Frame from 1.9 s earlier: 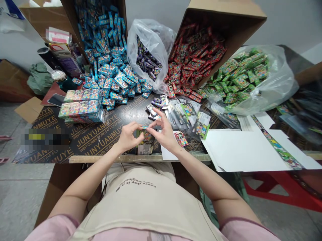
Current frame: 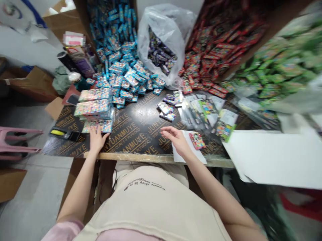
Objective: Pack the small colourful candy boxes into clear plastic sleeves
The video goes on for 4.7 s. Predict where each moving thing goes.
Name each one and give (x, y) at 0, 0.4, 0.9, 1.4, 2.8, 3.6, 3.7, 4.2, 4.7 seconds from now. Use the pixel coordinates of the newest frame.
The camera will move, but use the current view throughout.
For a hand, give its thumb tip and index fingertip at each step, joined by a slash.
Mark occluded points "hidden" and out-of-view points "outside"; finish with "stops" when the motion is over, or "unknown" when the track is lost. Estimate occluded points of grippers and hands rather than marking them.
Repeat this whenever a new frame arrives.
clear printed candy sleeve: (225, 125) (236, 122) (236, 112) (170, 150) (161, 143) (148, 146) (146, 145) (156, 142) (164, 141)
white sticker sheet: (188, 148) (188, 148) (188, 148) (188, 150) (203, 119) (239, 132) (233, 131) (198, 121) (184, 143)
left hand: (108, 133)/(99, 126) (107, 132)/(102, 125) (142, 131)/(139, 121) (160, 173)/(176, 139) (160, 146)/(164, 136) (145, 138)/(146, 129) (142, 135)/(145, 129) (143, 134)/(154, 125) (155, 131)/(165, 131)
right hand: (163, 132)/(161, 131) (202, 122)/(216, 115) (226, 127)/(223, 121) (179, 138)/(174, 130) (157, 143)/(157, 135) (188, 122)/(202, 107) (195, 125)/(206, 113) (203, 129)/(203, 117) (200, 132)/(205, 122)

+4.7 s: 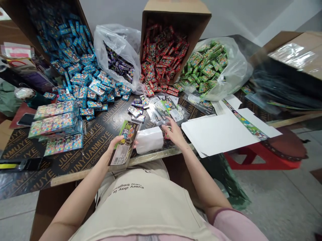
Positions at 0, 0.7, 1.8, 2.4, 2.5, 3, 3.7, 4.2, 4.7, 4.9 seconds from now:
clear printed candy sleeve: (125, 143) (140, 134) (121, 148) (118, 134) (122, 132) (126, 140) (125, 142) (125, 147) (124, 151) (113, 139)
white sticker sheet: (150, 140) (157, 139) stops
red candy box: (167, 134) (166, 127) (165, 130) stops
left hand: (123, 136)/(134, 133) (141, 125)/(145, 127) (125, 144)/(130, 136) (118, 131)/(118, 135) (122, 134)/(121, 134) (117, 125)/(125, 125) (126, 135)/(126, 133) (127, 136)/(126, 136) (123, 140)/(126, 139) (101, 133)/(101, 133)
right hand: (162, 127)/(165, 118) (165, 130)/(170, 120) (132, 131)/(134, 118) (126, 145)/(125, 139) (128, 145)/(128, 140) (133, 128)/(132, 125) (135, 129)/(132, 130) (133, 132)/(133, 133) (138, 142)/(137, 130) (130, 140)/(129, 131)

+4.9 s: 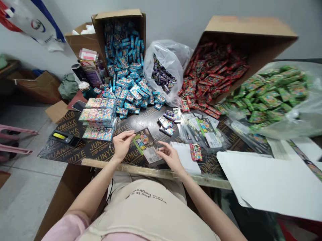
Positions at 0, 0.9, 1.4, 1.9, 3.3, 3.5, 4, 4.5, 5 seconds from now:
clear printed candy sleeve: (147, 145) (127, 139) (127, 139) (134, 147) (140, 145) (140, 146) (133, 149) (129, 149) (135, 147)
blue candy box: hidden (136, 132) (150, 139) (167, 139) (154, 145) hidden hidden hidden hidden
purple candy box: (167, 131) (167, 131) (167, 131) (167, 131) (167, 131) (167, 131) (155, 128) (153, 145) (156, 147)
left hand: (134, 135)/(134, 134) (134, 129)/(137, 131) (147, 135)/(148, 135) (149, 150)/(152, 133) (148, 154)/(148, 131) (149, 153)/(148, 131) (151, 142)/(148, 137) (153, 142)/(151, 145) (142, 156)/(144, 134)
right hand: (157, 150)/(158, 141) (141, 130)/(140, 130) (152, 147)/(152, 131) (161, 148)/(172, 131) (154, 154)/(159, 137) (154, 146)/(155, 134) (159, 133)/(158, 129) (152, 154)/(153, 135) (154, 155)/(155, 137)

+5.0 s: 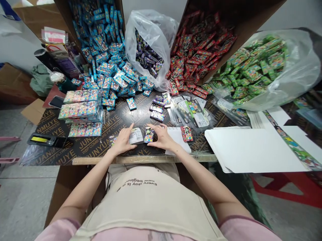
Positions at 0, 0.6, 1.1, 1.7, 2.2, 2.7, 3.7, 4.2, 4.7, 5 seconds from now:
clear printed candy sleeve: (127, 139) (131, 135) (132, 138) (123, 140) (131, 136) (137, 134) (136, 136) (143, 131) (135, 140) (130, 139)
red candy box: hidden hidden (177, 84) (145, 131) (152, 131) (151, 130) (151, 140) (149, 128) (145, 136) hidden
green candy box: hidden hidden hidden hidden hidden hidden (216, 86) (154, 125) (153, 128) (149, 127)
left hand: (136, 146)/(135, 124) (139, 142)/(136, 121) (141, 143)/(141, 126) (146, 126)/(145, 130) (137, 144)/(135, 123) (140, 141)/(136, 121) (143, 144)/(152, 137) (145, 139)/(143, 118) (142, 144)/(142, 128) (137, 143)/(136, 125)
right hand: (147, 143)/(146, 125) (156, 122)/(157, 110) (176, 90)/(181, 86) (148, 140)/(148, 119) (152, 138)/(152, 123) (155, 134)/(154, 119) (215, 91)/(222, 84) (157, 123)/(153, 122) (147, 137)/(146, 137) (149, 130)/(149, 122)

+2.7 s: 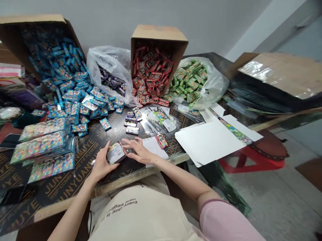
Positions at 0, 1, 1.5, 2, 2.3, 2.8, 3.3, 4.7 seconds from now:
clear printed candy sleeve: (110, 156) (111, 158) (113, 152) (104, 164) (99, 164) (95, 160) (103, 163) (119, 163)
red candy box: (123, 148) (129, 156) (122, 146) (119, 155) hidden hidden hidden hidden
green candy box: hidden (171, 97) (126, 142) (125, 145) (121, 145) (123, 134) (124, 153) hidden
left hand: (117, 162)/(109, 141) (121, 164)/(129, 153) (121, 158)/(114, 138) (118, 164)/(113, 149) (113, 165)/(106, 147) (110, 160)/(96, 141) (119, 164)/(111, 139) (115, 147)/(114, 146)
right hand: (127, 150)/(124, 136) (172, 101)/(175, 95) (128, 139)/(125, 138) (120, 156)/(120, 156) (122, 148)/(121, 140) (123, 144)/(119, 131) (126, 165)/(116, 147) (122, 144)/(121, 143)

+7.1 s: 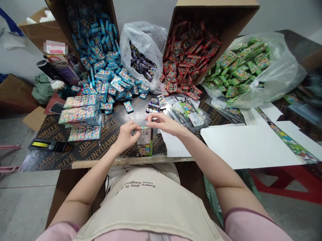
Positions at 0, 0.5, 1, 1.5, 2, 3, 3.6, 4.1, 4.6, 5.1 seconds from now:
clear printed candy sleeve: (144, 141) (144, 141) (136, 137) (130, 138) (141, 132) (145, 140) (144, 141) (142, 142) (141, 142) (86, 131)
white sticker sheet: (176, 144) (176, 144) (171, 144) (169, 147) (170, 142) (180, 130) (172, 133) stops
red candy box: (187, 132) (187, 132) (187, 132) (187, 132) (187, 132) (179, 130) (173, 131) stops
left hand: (138, 131)/(142, 132) (143, 129)/(142, 130) (130, 126)/(130, 123) (137, 148)/(143, 141) (140, 124)/(142, 117) (141, 127)/(144, 126) (142, 130)/(139, 131) (142, 131)/(138, 132) (145, 134)/(140, 127) (93, 137)/(97, 131)
right hand: (148, 123)/(151, 125) (140, 126)/(143, 124) (166, 134)/(165, 128) (157, 135)/(158, 133) (161, 131)/(159, 131) (177, 134)/(185, 122) (147, 124)/(149, 127) (143, 128)/(146, 129) (142, 126)/(144, 121) (179, 111)/(189, 106)

